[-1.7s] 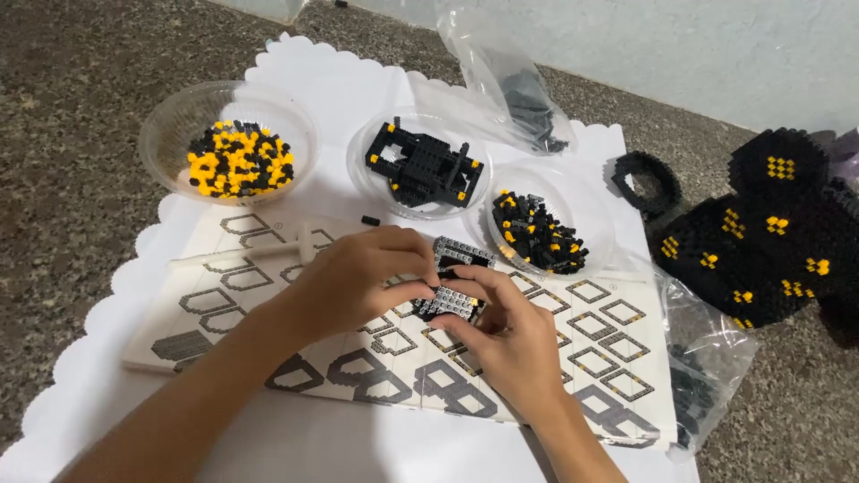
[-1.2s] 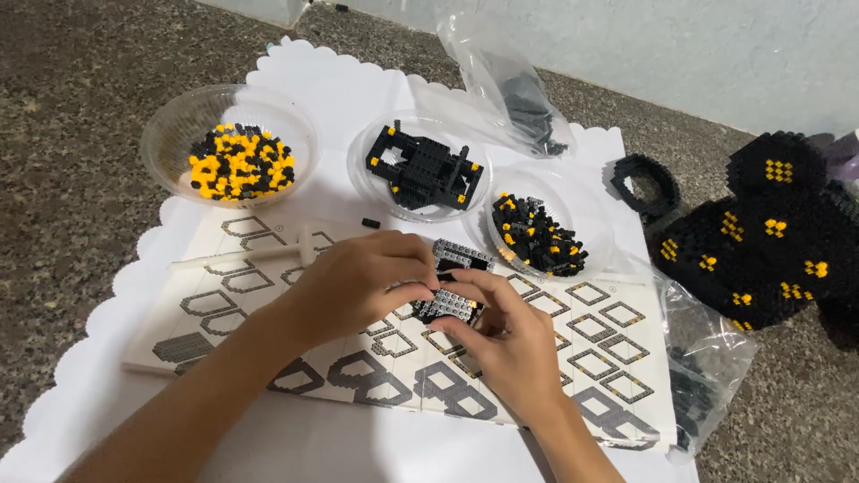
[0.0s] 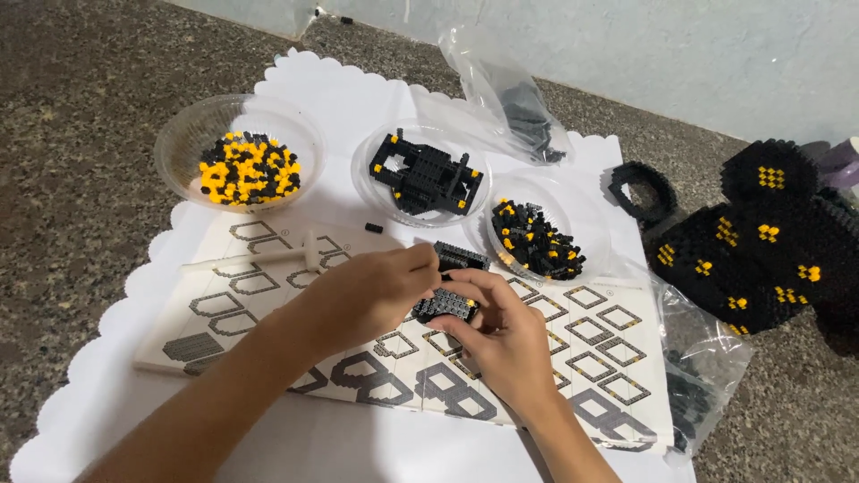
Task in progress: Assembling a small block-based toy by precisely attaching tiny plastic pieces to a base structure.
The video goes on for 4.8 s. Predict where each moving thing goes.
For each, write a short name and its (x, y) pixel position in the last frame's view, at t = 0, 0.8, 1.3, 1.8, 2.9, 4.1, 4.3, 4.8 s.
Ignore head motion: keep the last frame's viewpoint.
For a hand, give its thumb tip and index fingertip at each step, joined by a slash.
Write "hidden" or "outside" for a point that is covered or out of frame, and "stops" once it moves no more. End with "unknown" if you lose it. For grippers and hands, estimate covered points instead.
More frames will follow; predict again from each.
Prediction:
black block assembly with yellow flower marks: (452, 286) (448, 288) (449, 289) (444, 297) (439, 297) (441, 310) stops
small white plastic hammer: (282, 254) (282, 254) (282, 254) (282, 254) hidden (442, 287) (440, 286) (420, 286)
left hand: (408, 293)/(421, 295) (430, 290)/(426, 289) (428, 288)/(423, 291) (424, 275)/(426, 284) (372, 272)/(388, 255) (425, 278)/(422, 288) (422, 279)/(435, 279) (397, 280)/(417, 274)
right hand: (434, 325)/(454, 280) (436, 320)/(456, 276) (436, 321)/(456, 276) (433, 321)/(454, 274) (437, 319)/(447, 266) stops

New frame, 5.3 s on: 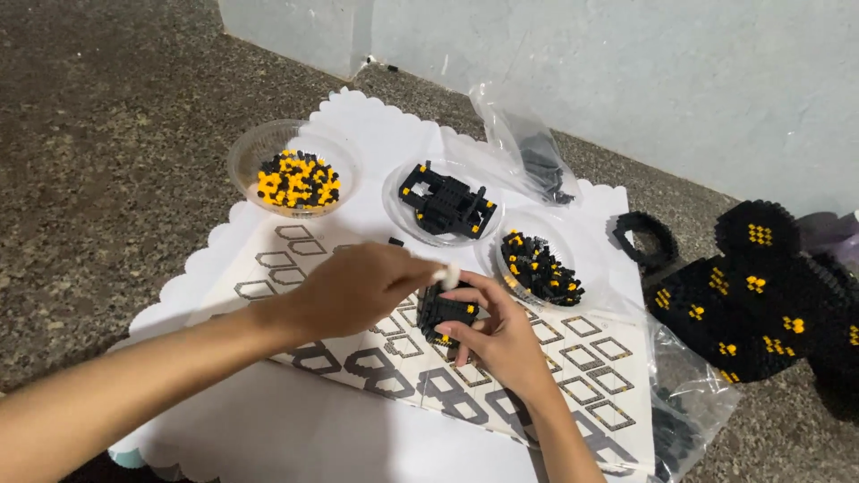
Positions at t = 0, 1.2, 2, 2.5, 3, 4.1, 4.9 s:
black block assembly with yellow flower marks: (447, 310) (486, 269) (482, 275) (471, 271) (454, 288) (442, 299) (442, 298)
small white plastic hammer: (444, 275) (337, 271) (337, 271) (337, 271) (337, 271) (448, 272) (448, 262)
left hand: (432, 274)/(441, 271) (462, 309)/(473, 243) (459, 306)/(472, 249) (451, 297)/(463, 245) (443, 281)/(439, 251) (419, 281)/(427, 285) (416, 281)/(431, 274)
right hand: (439, 328)/(453, 275) (462, 320)/(533, 275) (466, 314)/(519, 266) (458, 311)/(505, 262) (446, 313)/(471, 264) (426, 325)/(465, 255) (424, 326)/(461, 258)

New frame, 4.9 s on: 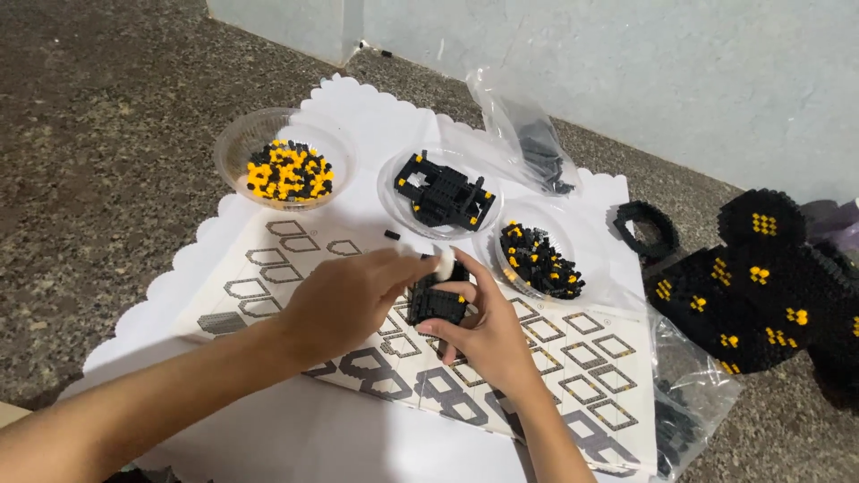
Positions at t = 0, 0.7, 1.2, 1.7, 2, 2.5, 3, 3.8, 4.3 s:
small white plastic hammer: (442, 264) (439, 269) (440, 281) (443, 271) (438, 286) (447, 299) (454, 313) (445, 269) (437, 280)
left hand: (409, 281)/(425, 273) (402, 283)/(422, 276) (407, 296)/(429, 278) (411, 278)/(430, 270) (406, 287)/(417, 288) (401, 304)/(427, 301) (416, 310)/(441, 314) (411, 282)/(430, 278) (406, 285)/(421, 284)
right hand: (418, 326)/(456, 255) (419, 325)/(452, 258) (419, 327)/(445, 253) (434, 337)/(446, 265) (429, 337)/(442, 263) (429, 337)/(443, 264) (432, 339)/(451, 257) (429, 328)/(447, 262) (429, 327)/(445, 260)

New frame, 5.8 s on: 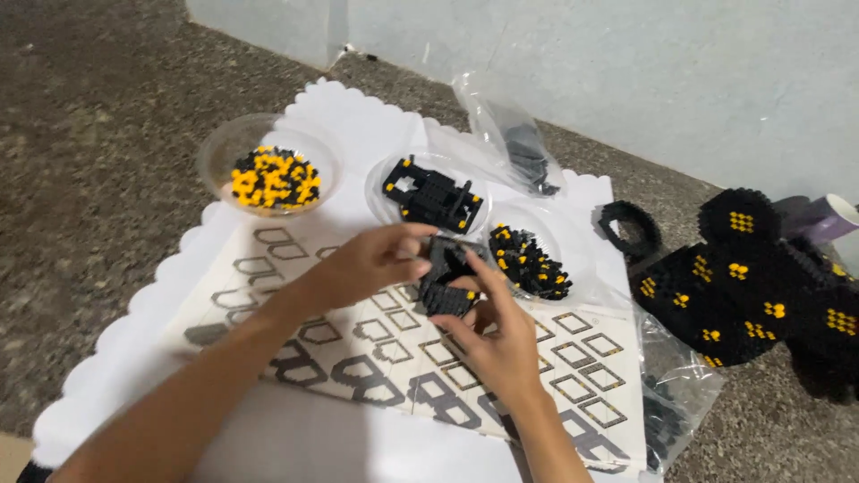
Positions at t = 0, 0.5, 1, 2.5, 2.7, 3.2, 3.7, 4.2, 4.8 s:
black block assembly with yellow flower marks: (451, 276) (443, 281) (447, 280) (442, 290) (441, 291) (438, 299) stops
left hand: (429, 270)/(433, 234) (421, 288)/(432, 239) (419, 287)/(429, 238) (418, 295)/(431, 252) (419, 295)/(430, 236) (418, 301)/(433, 290) (414, 272)/(420, 267) (413, 304)/(434, 289) (425, 295)/(430, 277)
right hand: (435, 320)/(473, 252) (426, 326)/(460, 265) (430, 326)/(514, 248) (418, 333)/(482, 244) (421, 331)/(469, 254) (419, 335)/(461, 258) (425, 333)/(467, 256) (427, 337)/(471, 250) (421, 328)/(445, 270)

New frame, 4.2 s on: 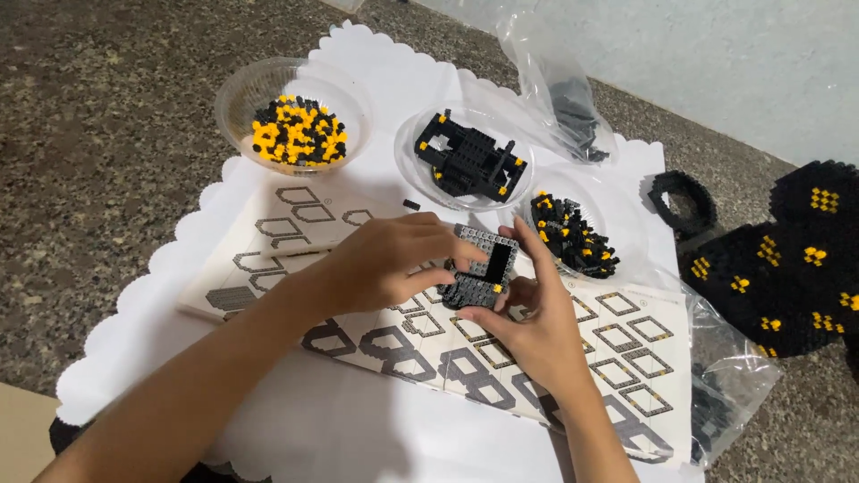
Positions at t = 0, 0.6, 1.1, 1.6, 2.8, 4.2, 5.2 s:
black block assembly with yellow flower marks: (479, 270) (473, 273) (474, 271) (471, 271) (463, 276) stops
left hand: (448, 277)/(473, 262) (459, 266)/(467, 247) (461, 267)/(468, 265) (454, 249)/(463, 236) (461, 264)/(457, 265) stops
right hand: (461, 313)/(515, 219) (454, 302)/(483, 240) (458, 302)/(514, 220) (456, 301)/(500, 227) (476, 263)/(479, 257) (476, 271)/(479, 266) (473, 274)/(480, 267)

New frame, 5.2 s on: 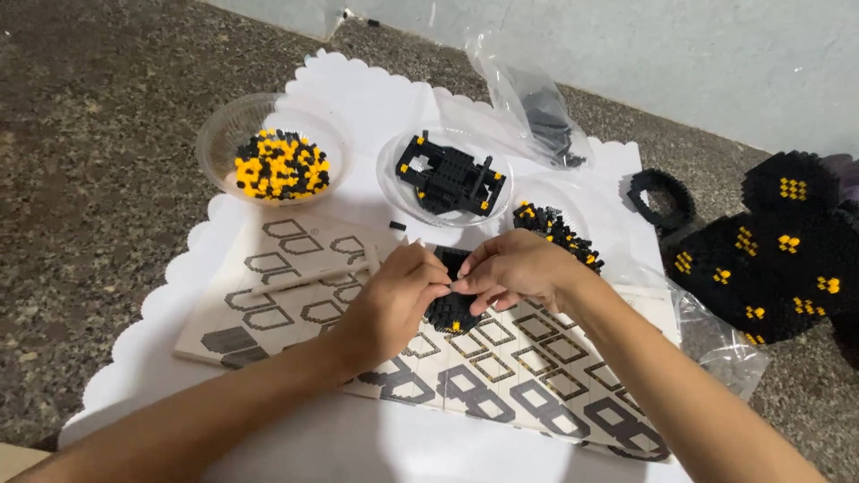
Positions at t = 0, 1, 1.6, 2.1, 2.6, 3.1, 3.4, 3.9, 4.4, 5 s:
black block assembly with yellow flower marks: (452, 294) (476, 271) (504, 268) (492, 285) (468, 282) (472, 290) (472, 294) (473, 287) (436, 277) (446, 262)
thin black and yellow block strip: hidden hidden hidden hidden hidden hidden hidden hidden (481, 327) (481, 285)
left hand: (448, 283)/(445, 289) (446, 286)/(455, 272) (448, 283)/(453, 263) (487, 342)/(485, 260) (478, 328)/(471, 262) (486, 339)/(481, 278) (478, 339)/(486, 289) (475, 339)/(482, 281) (454, 320)/(433, 267) (462, 299)/(461, 287)
right hand: (460, 290)/(467, 282) (482, 305)/(488, 245) (476, 308)/(516, 259) (507, 297)/(464, 278) (508, 299)/(509, 245) (506, 296)/(500, 250) (502, 299)/(497, 252) (513, 284)/(501, 246) (485, 337)/(475, 310) (484, 296)/(481, 280)

